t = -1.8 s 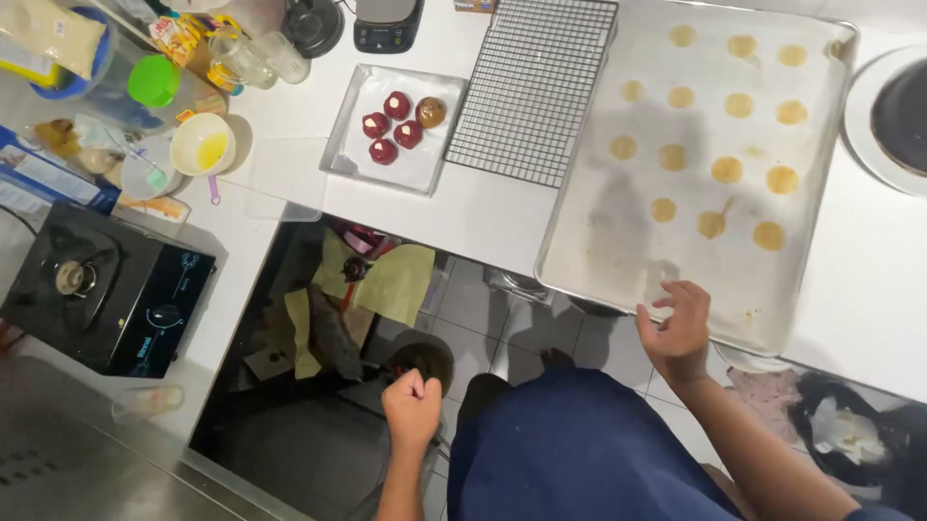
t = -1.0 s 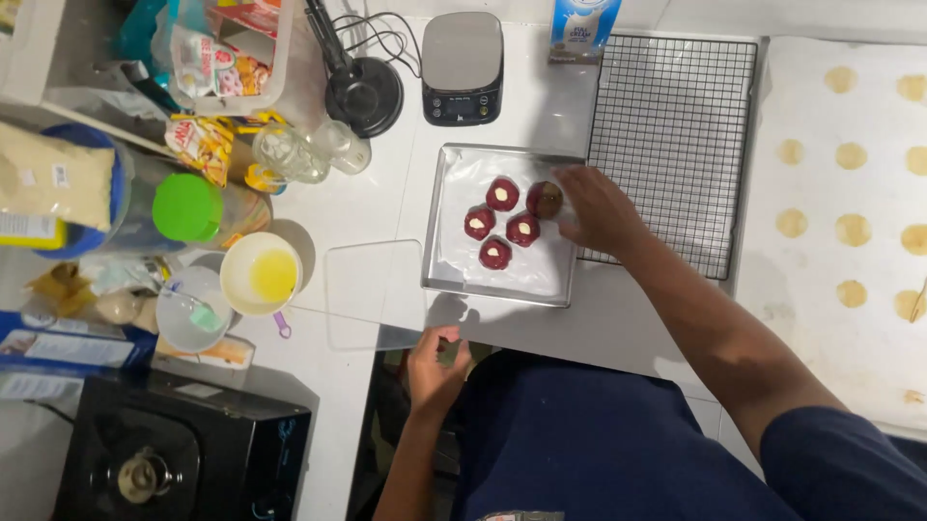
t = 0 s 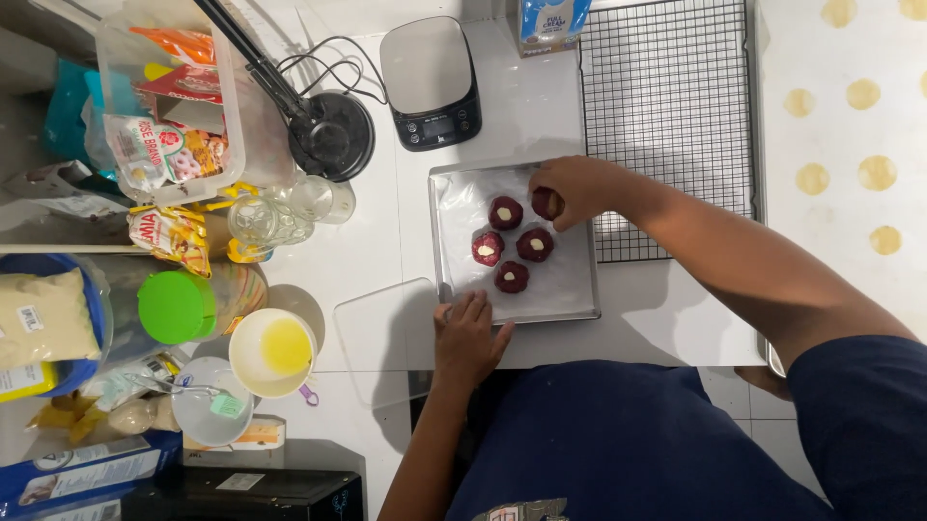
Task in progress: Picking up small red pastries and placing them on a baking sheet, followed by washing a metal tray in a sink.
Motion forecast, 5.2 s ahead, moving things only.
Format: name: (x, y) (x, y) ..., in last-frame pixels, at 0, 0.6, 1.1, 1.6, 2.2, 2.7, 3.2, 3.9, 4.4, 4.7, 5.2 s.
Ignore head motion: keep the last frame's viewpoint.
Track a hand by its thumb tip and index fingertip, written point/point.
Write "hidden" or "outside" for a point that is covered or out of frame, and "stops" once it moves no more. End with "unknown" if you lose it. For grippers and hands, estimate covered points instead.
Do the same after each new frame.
brown-topped pastry: (547, 203) (882, 281) (915, 269) stops
red pastry with white center: (535, 245) (535, 245) (535, 245) (535, 245) (535, 245) (529, 239) (822, 55) (808, 28) stops
red pastry with white center: (504, 213) (504, 213) (504, 213) (504, 213) (504, 213) (504, 213) (504, 213) (504, 213) (491, 216) (506, 184) outside
left hand: (514, 322)/(489, 305) (507, 324)/(489, 311) (509, 326)/(490, 313) (509, 325)/(490, 311) (512, 326)/(486, 307) (507, 324)/(487, 309) (501, 314)/(490, 299) (506, 306)/(493, 301) (504, 309)/(488, 310) (503, 314)/(488, 312) (507, 302)/(495, 304)
right hand: (556, 228)/(536, 193) (850, 292)/(900, 267) (890, 278)/outside (783, 248)/(842, 195) (542, 271)/(534, 221) (530, 262)/(531, 232) (795, 76)/(819, 50) (686, 95)/(721, 14) (514, 229)/(485, 208) (510, 212)/(496, 182) (908, 74)/outside

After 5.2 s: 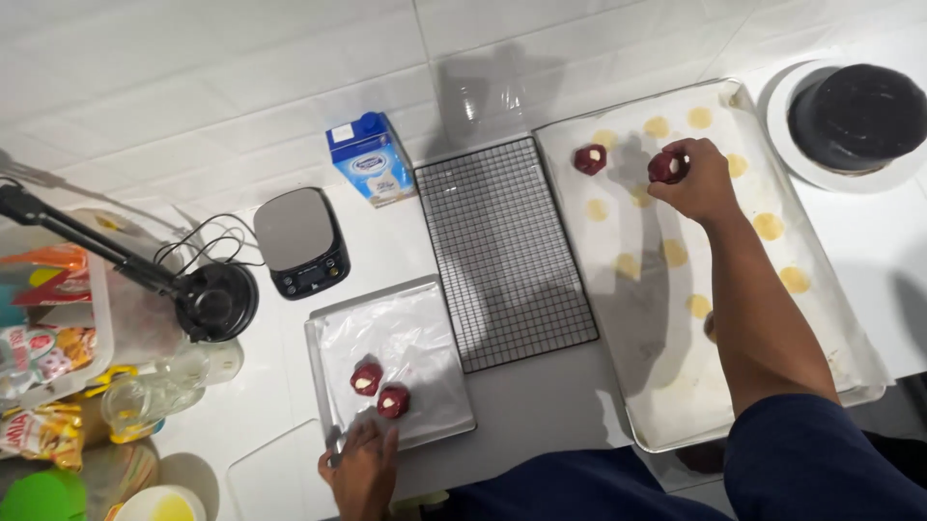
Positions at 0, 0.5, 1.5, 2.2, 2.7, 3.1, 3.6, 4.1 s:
red pastry with white center: (668, 168) (647, 143) stops
red pastry with white center: (366, 379) (366, 379) (358, 378) (713, 157) (706, 129) stops
red pastry with white center: (392, 401) (392, 401) (392, 401) (392, 401) (392, 401) (392, 401) (387, 404) (493, 301)
left hand: (394, 428)/(391, 430) (388, 439)/(394, 436) (390, 452)/(382, 436) (389, 443)/(388, 430) (389, 438)/(389, 440) (397, 430)/(397, 435) (394, 450)/(385, 435) (394, 446)/(383, 439)
right hand: (654, 188)/(664, 157) (638, 161)/(650, 140) (360, 392)/(364, 365) (698, 173)/(713, 156) (695, 145)/(712, 113) (486, 294)/(484, 261) (397, 420)/(386, 393) (480, 316)/(480, 291)

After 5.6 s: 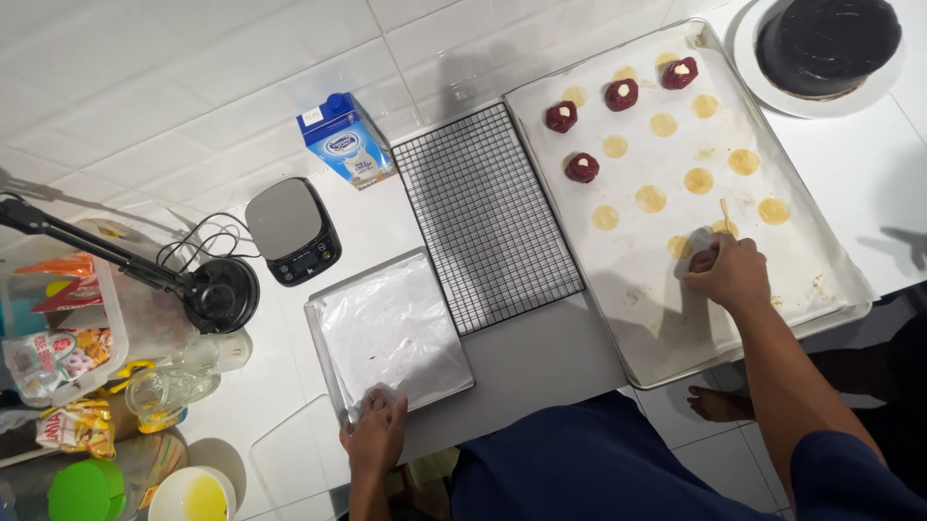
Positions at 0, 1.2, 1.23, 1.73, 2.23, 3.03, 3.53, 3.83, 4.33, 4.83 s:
brown-topped pastry: (704, 262) (647, 147) stops
square metal tray: (388, 337) (388, 337) (388, 337) (388, 337) (393, 339) (409, 329) (402, 335) (401, 336) (379, 349) (379, 349)
small white paper liner: (390, 339) (390, 339) (390, 339) (390, 339) (390, 339) (416, 332) (442, 328) (457, 359) (428, 425) hidden
left hand: (402, 398)/(398, 402) (401, 411)/(389, 410) (401, 411)/(390, 410) (391, 415)/(379, 406) (386, 414)/(402, 428) (409, 406)/(415, 405) (404, 409)/(413, 412) (404, 417)/(408, 422) (391, 375)/(425, 359) (417, 363)/(444, 340)
right hand: (691, 277)/(712, 255) (636, 168)/(654, 139) (636, 169)/(654, 138) (795, 147)/(802, 135) (576, 291)/(581, 266) (431, 337)/(433, 331) (448, 302)/(439, 301) (451, 346)/(441, 334) (411, 383)/(392, 359) (382, 448)/(354, 382)

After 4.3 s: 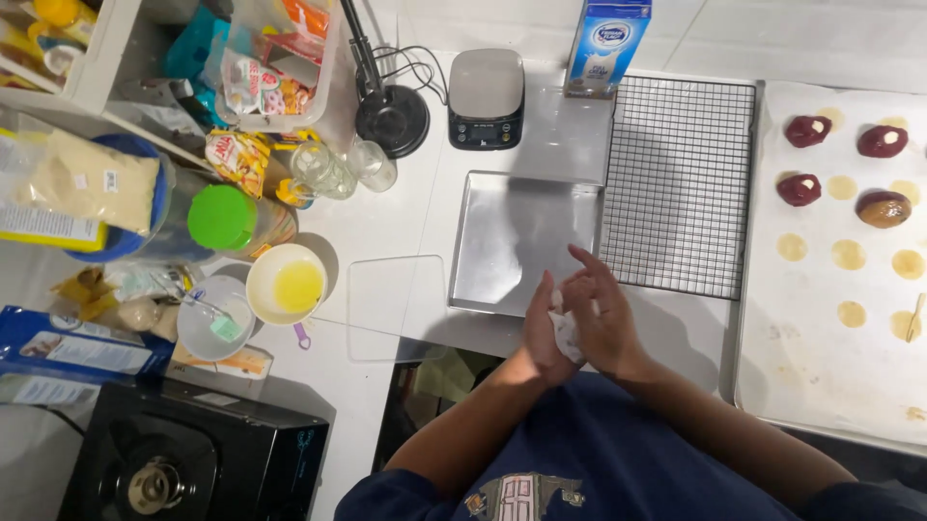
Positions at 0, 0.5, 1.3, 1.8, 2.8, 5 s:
left hand: (552, 268)/(590, 272) (556, 276)/(588, 272) (586, 280)/(622, 248) (593, 258)/(662, 230) (641, 278)/(688, 244) (578, 243)/(696, 248)
right hand: (578, 283)/(572, 253) (564, 314)/(561, 246) (602, 338)/(605, 222) (607, 405)/(586, 274) (628, 378)/(638, 234) (603, 370)/(618, 268)

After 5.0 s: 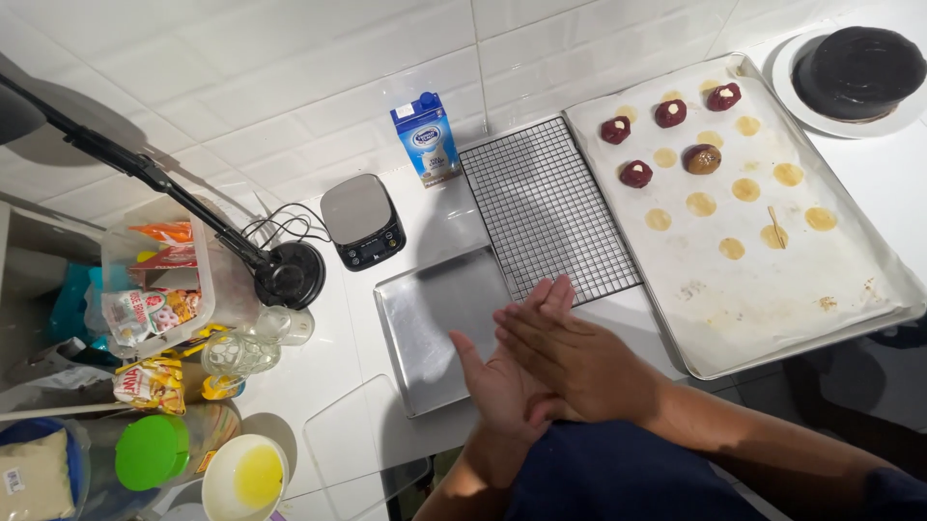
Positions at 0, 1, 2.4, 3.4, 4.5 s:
left hand: (459, 327)/(553, 284) (512, 438)/(475, 321) (496, 348)/(510, 311) (490, 427)/(495, 383) (383, 464)/(390, 463)
right hand: (526, 431)/(497, 334) (502, 459)/(463, 341) unknown

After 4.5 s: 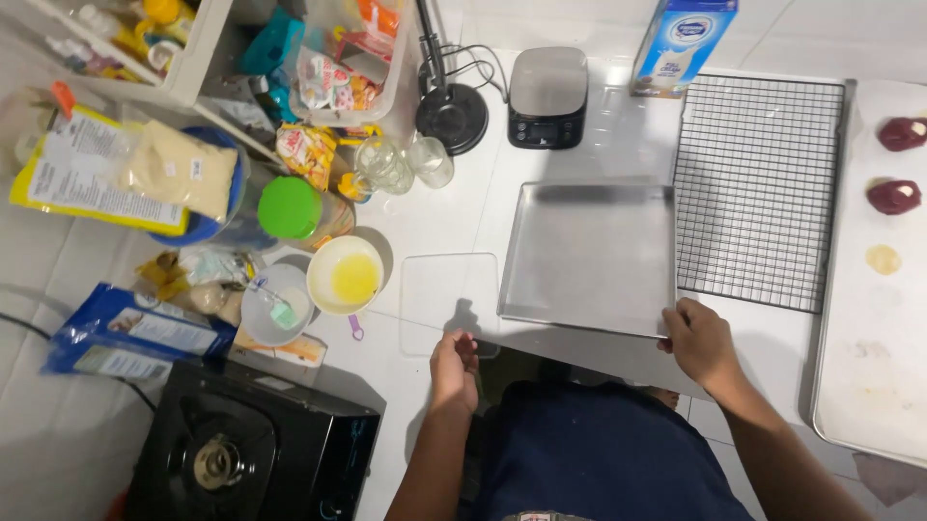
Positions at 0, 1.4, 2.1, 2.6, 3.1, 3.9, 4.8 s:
square metal tray: (591, 258) outside outside outside outside outside outside
left hand: (461, 331)/(465, 334) outside outside outside outside outside outside
right hand: (671, 314)/(668, 337) outside outside outside outside outside outside

